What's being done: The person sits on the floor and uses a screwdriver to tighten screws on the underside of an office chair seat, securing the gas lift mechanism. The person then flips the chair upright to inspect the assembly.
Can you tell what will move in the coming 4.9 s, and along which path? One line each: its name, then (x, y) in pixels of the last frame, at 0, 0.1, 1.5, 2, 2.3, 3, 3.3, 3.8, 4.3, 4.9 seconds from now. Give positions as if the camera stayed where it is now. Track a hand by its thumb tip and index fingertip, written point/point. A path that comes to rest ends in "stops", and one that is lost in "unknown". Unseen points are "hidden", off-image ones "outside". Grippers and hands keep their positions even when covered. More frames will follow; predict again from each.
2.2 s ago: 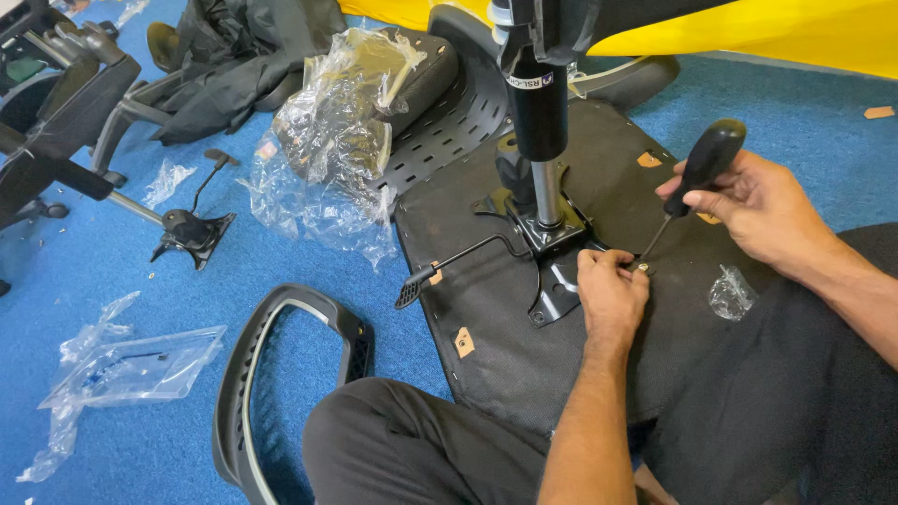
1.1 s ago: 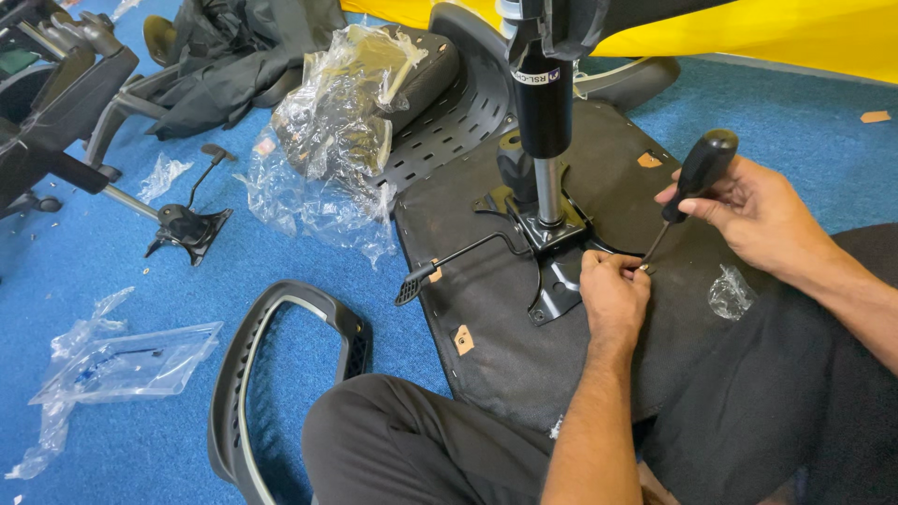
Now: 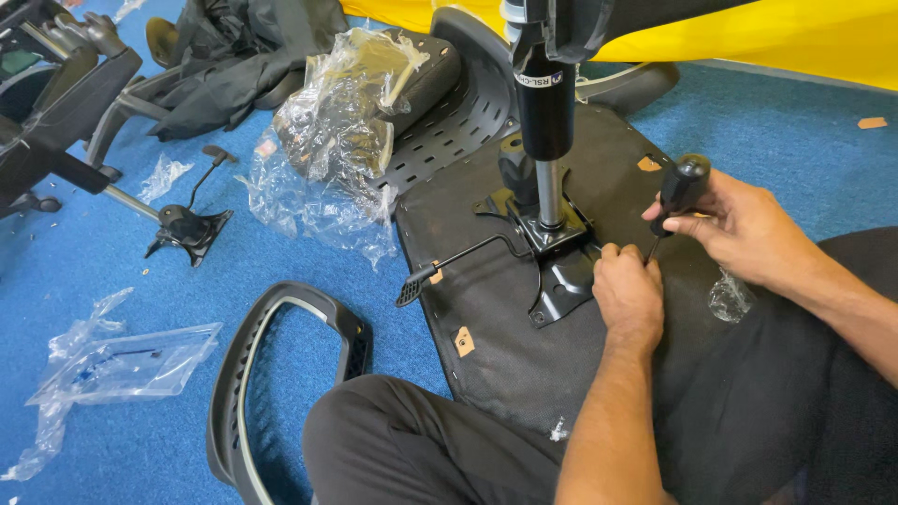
black-handled screwdriver: (672, 209) (672, 208) (669, 204) (653, 208) (660, 206) (675, 205) (676, 201) (676, 206) (683, 209) (670, 205)
right hand: (672, 223)/(660, 199) (671, 220)/(658, 196) (664, 220)/(656, 178) (650, 228)/(646, 193) (664, 222)/(652, 189) (675, 219)/(659, 198) (672, 217)/(662, 193) (652, 225)/(678, 185) (649, 221)/(667, 203) (663, 219)/(668, 183)

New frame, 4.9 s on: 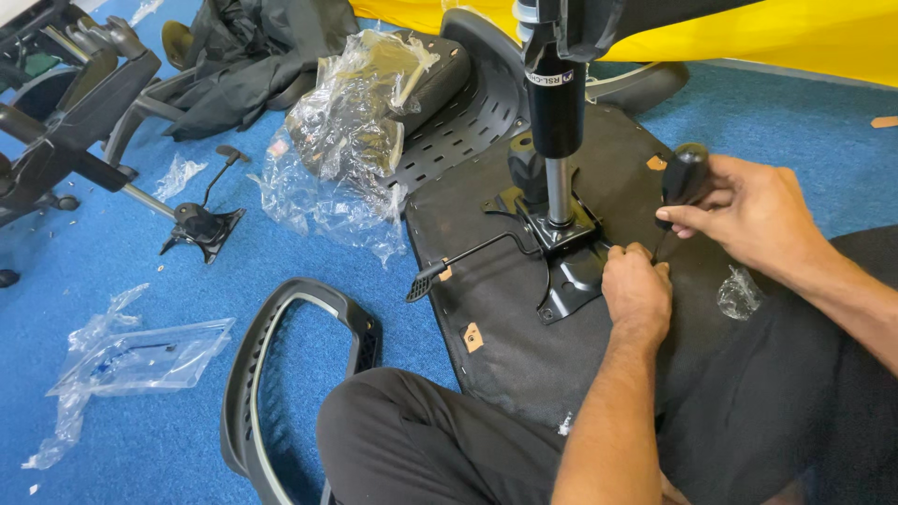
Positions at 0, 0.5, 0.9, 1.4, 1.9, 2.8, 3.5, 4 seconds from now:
black-handled screwdriver: (673, 202) (678, 202) (676, 197) (670, 198) (668, 201) (671, 204) (699, 205) (694, 211)
left hand: (667, 267)/(647, 260) (659, 276)/(649, 268) (653, 272)/(637, 256) (655, 266)/(643, 266) (658, 269)/(646, 267) (654, 267)/(646, 265) (651, 285)/(650, 266) (650, 283)/(645, 270)
right hand: (667, 216)/(672, 180) (660, 223)/(654, 178) (677, 205)/(665, 173) (667, 210)/(660, 171) (672, 217)/(653, 181) (672, 217)/(660, 199) (691, 221)/(691, 202) (689, 224)/(675, 212)

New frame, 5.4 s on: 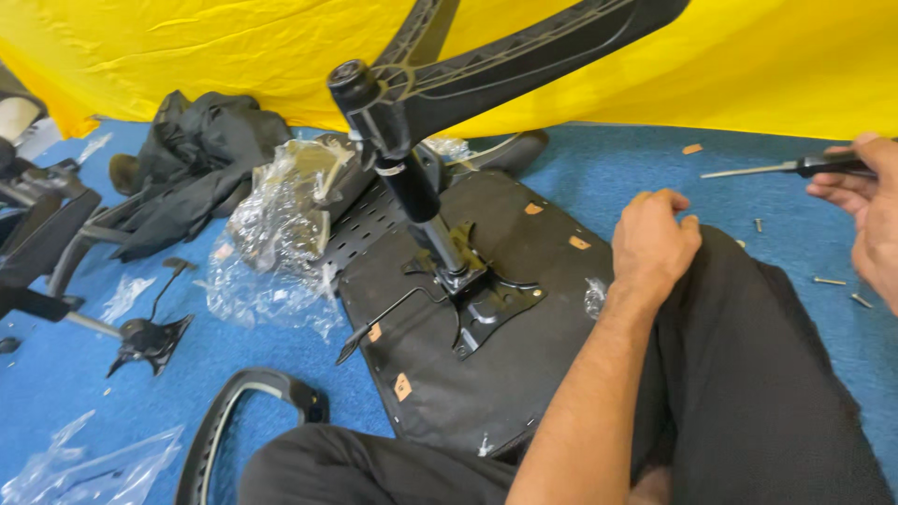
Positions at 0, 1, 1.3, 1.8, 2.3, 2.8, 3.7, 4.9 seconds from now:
black-handled screwdriver: (814, 166) (678, 200) (638, 210) (502, 310) (507, 314) (489, 328) stops
left hand: (690, 219)/(681, 204) (605, 269)/(602, 262) (463, 340)/(461, 330) (471, 360)/(455, 338) (461, 353)/(455, 334) stops
right hand: (861, 148)/(842, 163) (713, 225)/(724, 221) (572, 253)/(579, 246) (479, 328)/(476, 312) (484, 329)/(488, 311) (477, 343)/(468, 320) stops

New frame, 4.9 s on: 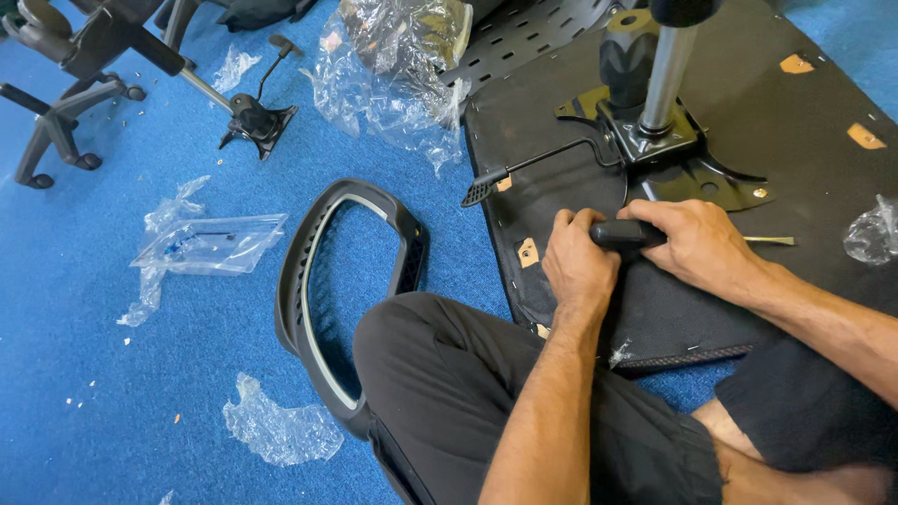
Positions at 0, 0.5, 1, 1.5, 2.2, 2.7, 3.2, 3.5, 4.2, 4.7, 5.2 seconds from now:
black-handled screwdriver: (665, 234) (739, 233) (734, 267) (734, 261) (686, 145) (674, 157) (670, 169) (656, 169) (644, 149) (626, 158) (639, 151)
left hand: (605, 247)/(600, 220) (615, 245)/(606, 220) (621, 235)/(613, 227) (622, 227)/(616, 223) (627, 230)/(612, 228) (628, 230)/(613, 228) (628, 231)/(613, 230) (629, 231)/(614, 231) (627, 233)/(612, 232) (625, 234)/(615, 227) (622, 231)/(613, 225)
right hand: (635, 245)/(625, 217) (692, 253)/(670, 208) (695, 282)/(681, 246) (690, 273)/(691, 236) (696, 143)/(701, 89) (690, 164)/(676, 111) (664, 164)/(668, 143) (650, 175)/(650, 150) (646, 171)/(625, 141) (610, 187)/(618, 148) (640, 181)/(622, 151)

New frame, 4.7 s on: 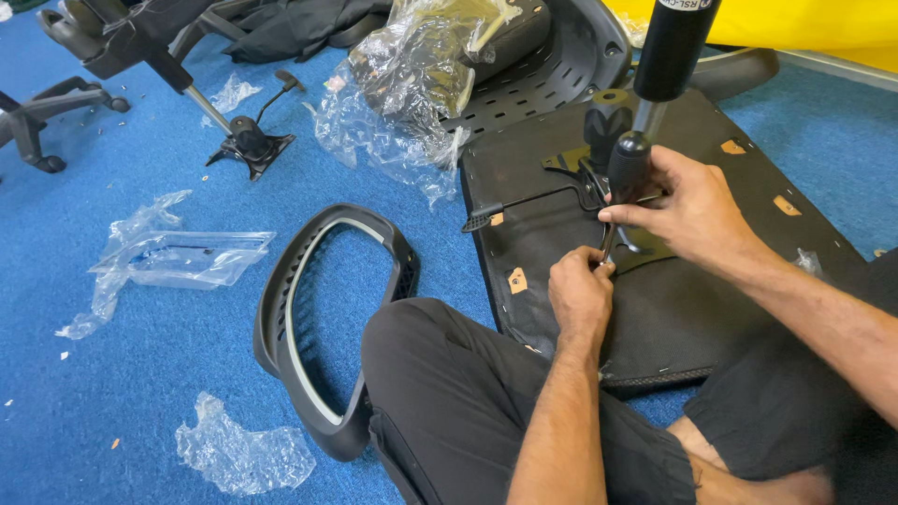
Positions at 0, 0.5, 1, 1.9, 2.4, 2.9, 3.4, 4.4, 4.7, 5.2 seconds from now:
black-handled screwdriver: (623, 194) (632, 190) (634, 190) (635, 185) (646, 194) (649, 194) (636, 187) (648, 184) (644, 193) (643, 194)
right hand: (609, 216)/(616, 185) (632, 215)/(617, 189) (623, 213)/(626, 185) (628, 209)/(623, 187) (639, 216)/(635, 193) (648, 211)/(632, 184) (622, 213)/(630, 192) (647, 194)/(641, 164) (650, 205)/(633, 173) (651, 208)/(628, 178)

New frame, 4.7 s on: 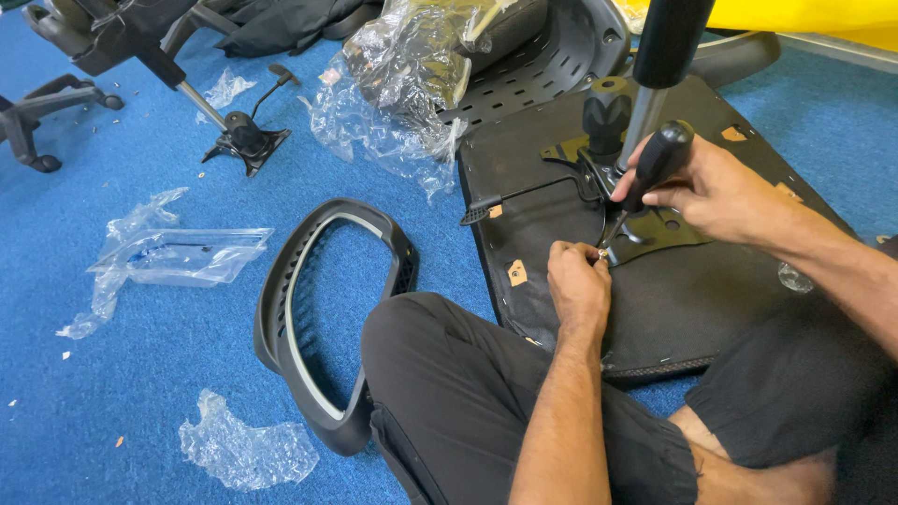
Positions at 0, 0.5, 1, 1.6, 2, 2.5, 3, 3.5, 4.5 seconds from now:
black-handled screwdriver: (644, 185) (643, 186) (626, 188) (627, 172) (626, 173) (631, 174) (638, 178) (633, 177) (642, 185)
right hand: (650, 198)/(632, 165) (651, 201)/(628, 170) (632, 210)/(612, 179) (624, 198)/(611, 169) (622, 198)/(613, 174) (627, 197)/(616, 171) (614, 207)/(619, 183) (619, 204)/(628, 179) (621, 211)/(618, 184)

